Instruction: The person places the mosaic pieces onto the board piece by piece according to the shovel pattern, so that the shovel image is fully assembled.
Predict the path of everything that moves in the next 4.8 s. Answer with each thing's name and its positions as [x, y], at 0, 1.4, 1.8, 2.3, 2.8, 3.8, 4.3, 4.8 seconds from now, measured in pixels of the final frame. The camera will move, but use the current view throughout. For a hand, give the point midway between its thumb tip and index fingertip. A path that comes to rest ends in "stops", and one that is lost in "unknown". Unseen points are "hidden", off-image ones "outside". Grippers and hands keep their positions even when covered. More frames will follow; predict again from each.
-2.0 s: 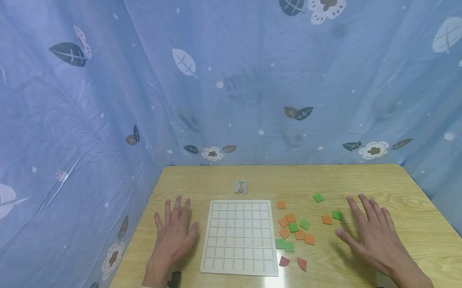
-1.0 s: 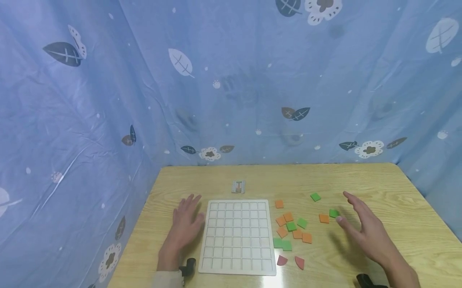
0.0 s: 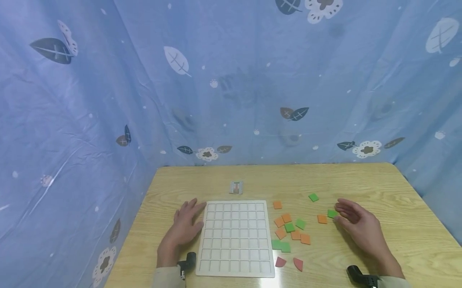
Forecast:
green square tile: [332, 214] [315, 198] [292, 191] [267, 187] [248, 188] [229, 202] [227, 205] [227, 207]
right hand: [338, 209] [320, 197] [298, 189] [273, 185] [252, 186] [232, 200] [229, 203] [228, 205]

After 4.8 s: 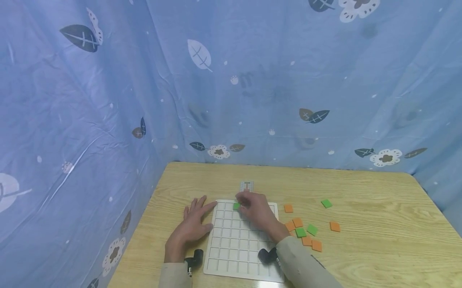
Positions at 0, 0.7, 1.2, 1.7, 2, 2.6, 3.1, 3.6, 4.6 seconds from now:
right hand: [239, 205] [242, 205] [264, 209] [294, 211] [306, 214] [327, 222] [341, 225] [340, 225] [337, 222]

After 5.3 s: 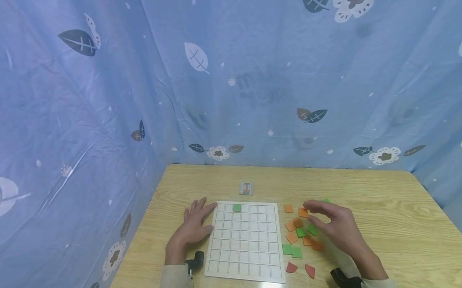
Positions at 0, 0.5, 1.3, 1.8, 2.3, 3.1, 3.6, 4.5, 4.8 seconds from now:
orange square tile: [303, 213] [282, 207] [254, 206] [247, 209] [246, 213] stops
right hand: [307, 213] [286, 207] [258, 206] [250, 209] [247, 213] [248, 214] [252, 214] [304, 212] [314, 208]

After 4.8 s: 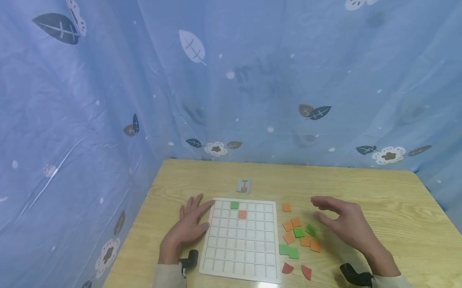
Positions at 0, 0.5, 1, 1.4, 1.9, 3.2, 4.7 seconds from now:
green square tile: [326, 203] [326, 203] [326, 203] [326, 203] [327, 203] [312, 218] [262, 190]
right hand: [314, 209] [323, 205] [329, 202] [327, 200] [331, 201] [318, 218] [267, 189]

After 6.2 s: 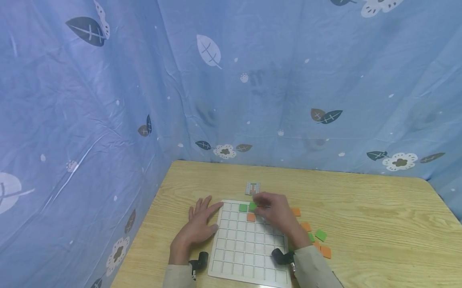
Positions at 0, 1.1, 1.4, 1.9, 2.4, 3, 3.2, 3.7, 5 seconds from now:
right hand: [255, 206] [253, 208] [256, 208] [276, 214] [313, 225] [333, 234] [332, 234] [327, 233] [325, 234]

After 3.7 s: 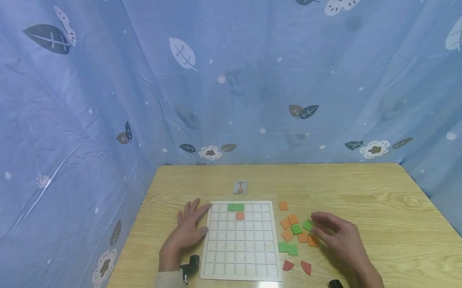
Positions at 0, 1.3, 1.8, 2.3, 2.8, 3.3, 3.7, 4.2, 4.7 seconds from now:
green square tile: [308, 226] [308, 225] [308, 217] [291, 207] [271, 201] [258, 200] [253, 201] [249, 204] [248, 206]
right hand: [313, 224] [311, 225] [313, 218] [295, 206] [275, 201] [261, 200] [256, 201] [252, 204] [250, 204]

